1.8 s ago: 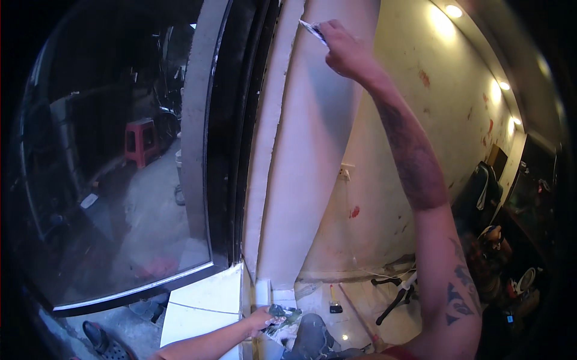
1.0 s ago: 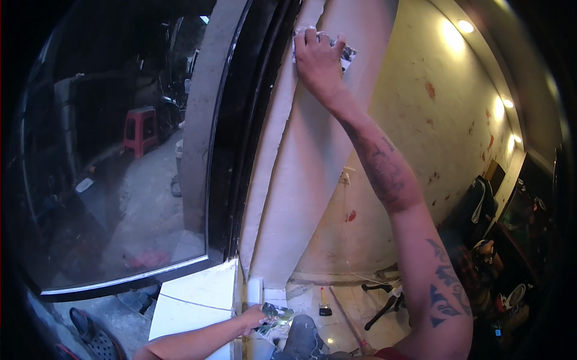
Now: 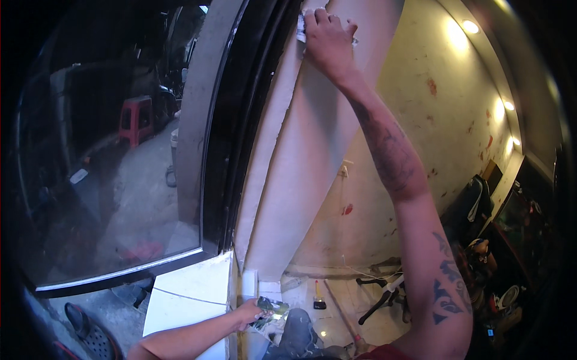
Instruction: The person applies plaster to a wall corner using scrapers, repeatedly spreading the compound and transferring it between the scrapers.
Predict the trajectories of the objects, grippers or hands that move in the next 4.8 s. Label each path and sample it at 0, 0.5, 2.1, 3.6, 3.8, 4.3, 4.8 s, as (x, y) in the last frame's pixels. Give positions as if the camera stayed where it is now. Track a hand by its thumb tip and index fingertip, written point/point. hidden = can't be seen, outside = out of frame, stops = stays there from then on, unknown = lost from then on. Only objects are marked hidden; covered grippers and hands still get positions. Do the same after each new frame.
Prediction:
dark steel plaster scraper: (317, 31) (294, 99) (323, 7) (327, 45) (325, 43) (346, 19) (298, 100)
right hand: (314, 37)/(308, 17) (303, 115)/(292, 88) (334, 18)/(331, 5) (330, 54)/(324, 47) (331, 50)/(323, 42) (345, 33)/(347, 12) (294, 106)/(285, 86)

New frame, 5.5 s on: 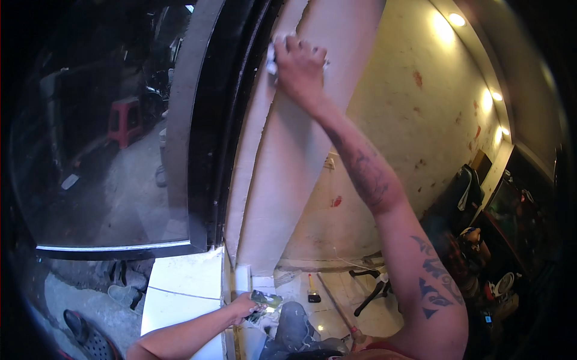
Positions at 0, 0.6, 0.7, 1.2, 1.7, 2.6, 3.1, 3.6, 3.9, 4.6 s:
dark steel plaster scraper: (285, 59) (310, 51) (304, 49) (287, 67) (325, 34) (356, 224) (355, 277) (337, 266) (337, 256) (322, 241)
shiny blue plaster scraper: (264, 307) (263, 307) (263, 307) (262, 307) (263, 309) (267, 307) (326, 261) (287, 262) (292, 250) (258, 279)
left hand: (266, 306)/(267, 304) (266, 306)/(266, 303) (265, 307)/(266, 303) (263, 306)/(265, 304) (268, 307)/(269, 304) (271, 304)/(271, 293) (322, 258)/(320, 250) (283, 260)/(278, 252) (288, 247)/(286, 238) (259, 279)/(255, 269)
right hand: (285, 67)/(282, 43) (318, 58)/(311, 54) (307, 59)/(306, 48) (284, 69)/(288, 54) (330, 48)/(324, 41) (360, 237)/(362, 204) (347, 290)/(357, 265) (338, 282)/(337, 258) (334, 275)/(340, 248) (320, 246)/(320, 222)

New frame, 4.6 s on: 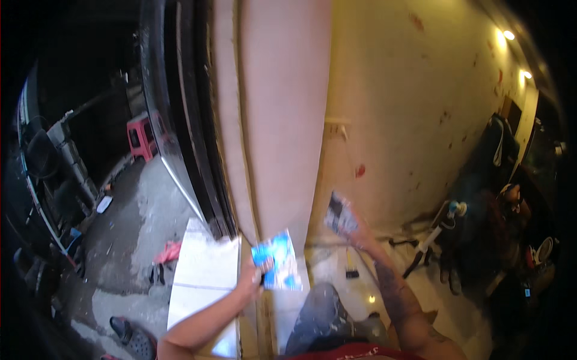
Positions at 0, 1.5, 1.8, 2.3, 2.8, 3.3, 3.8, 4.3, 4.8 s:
dark steel plaster scraper: (340, 216) outside outside (247, 26) (256, 76) (260, 116) (365, 254) (385, 255) (383, 269)
shiny blue plaster scraper: (277, 262) (287, 279) (288, 280) (287, 280) (288, 281) (290, 282) (282, 282) (335, 239) (333, 246)
left hand: (276, 262)/(274, 251) (289, 276)/(292, 270) (290, 276)/(292, 270) (290, 276)/(291, 270) (290, 276)/(292, 271) (290, 277)/(293, 270) (281, 278)/(282, 270) (333, 238)/(329, 229) (330, 243)/(328, 234)
right hand: (337, 222)/(336, 195) outside outside (251, 41)/(243, 8) (258, 86)/(253, 59) (263, 125)/(259, 101) (354, 269)/(352, 262) (379, 270)/(385, 256) (377, 281)/(383, 268)

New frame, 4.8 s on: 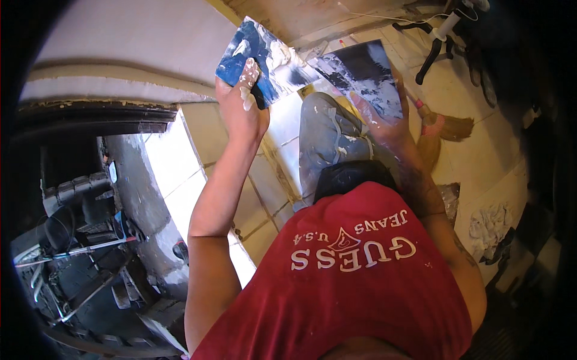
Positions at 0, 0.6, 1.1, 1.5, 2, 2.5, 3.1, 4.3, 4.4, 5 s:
dark steel plaster scraper: (361, 76) (314, 74) hidden hidden (77, 62) (122, 62) (288, 55) (450, 49) (454, 22) (416, 46)
shiny blue plaster scraper: (263, 65) (223, 111) (232, 143) (242, 141) (245, 140) (244, 139) (242, 145) (200, 160) (198, 167) (217, 146)
left hand: (254, 64)/(246, 54) (210, 114)/(211, 103) (228, 140)/(229, 125) (236, 138)/(237, 124) (239, 135)/(239, 121) (238, 135)/(238, 122) (236, 141)/(239, 126) (193, 159)/(205, 143) (194, 159)/(205, 148) (213, 152)/(216, 147)
right hand: (355, 99)/(360, 76) (323, 86)/(305, 60) unknown

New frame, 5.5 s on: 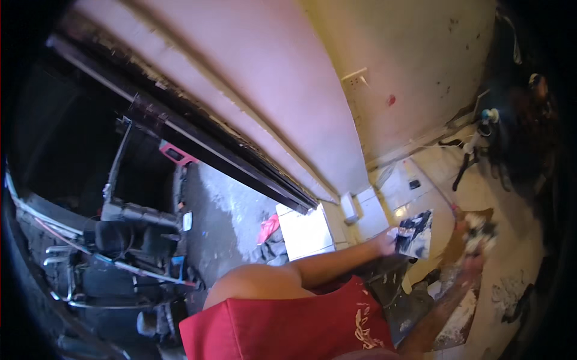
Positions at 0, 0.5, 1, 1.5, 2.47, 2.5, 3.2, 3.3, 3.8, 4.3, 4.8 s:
dark steel plaster scraper: (480, 234) (452, 241) (414, 227) (417, 256) (366, 217) (356, 202) (252, 97) (253, 93) (264, 92) (263, 105) (280, 119)
shiny blue plaster scraper: (414, 235) (353, 208) (333, 219) (349, 230) (339, 214) (335, 218) (343, 224) stops
left hand: (411, 230)/(420, 228) (342, 202)/(348, 194) (328, 215)/(330, 203) (341, 227)/(347, 213) (333, 212)/(335, 204) (332, 216)/(334, 206) (341, 221)/(345, 212) stops
right hand: (488, 237)/(484, 226) (444, 252)/(465, 239) (405, 241)/(427, 212) (412, 267)/(423, 252) (367, 232)/(365, 200) (356, 215)/(361, 181) (263, 112)/(250, 83) (266, 107)/(253, 75) (275, 109)/(270, 86) (275, 129)/(266, 101) (288, 143)/(282, 117)

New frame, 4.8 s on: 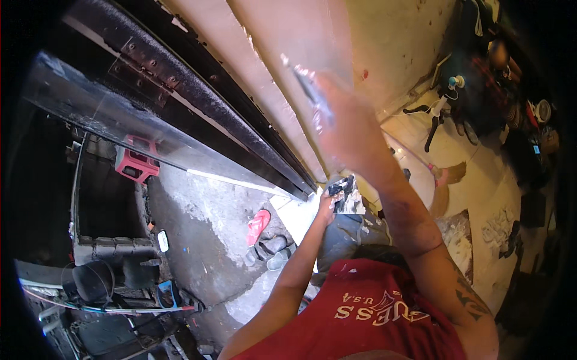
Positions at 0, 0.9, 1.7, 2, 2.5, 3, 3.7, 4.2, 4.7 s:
dark steel plaster scraper: (308, 90) (315, 72) (439, 178) (412, 189) outside (295, 2) (322, 54) (305, 89) (411, 132)
shiny blue plaster scraper: (345, 195) (348, 197) (367, 173) (358, 164) (342, 203) (341, 200) (342, 203) (339, 199) (337, 196)
left hand: (344, 195)/(343, 186) (346, 197)/(347, 187) (360, 173)/(358, 160) (355, 168)/(353, 150) (340, 204)/(339, 194) (336, 203)/(338, 197) (337, 205)/(339, 199) (336, 202)/(337, 196) (334, 198)/(329, 186)
right hand: (322, 115)/(311, 87) (316, 80)/(314, 41) (433, 196)/(453, 160) (416, 203)/(409, 174) (372, 27)/outside (284, 31)/outside (309, 80)/(294, 52) (303, 99)/(293, 73) (394, 159)/(403, 135)

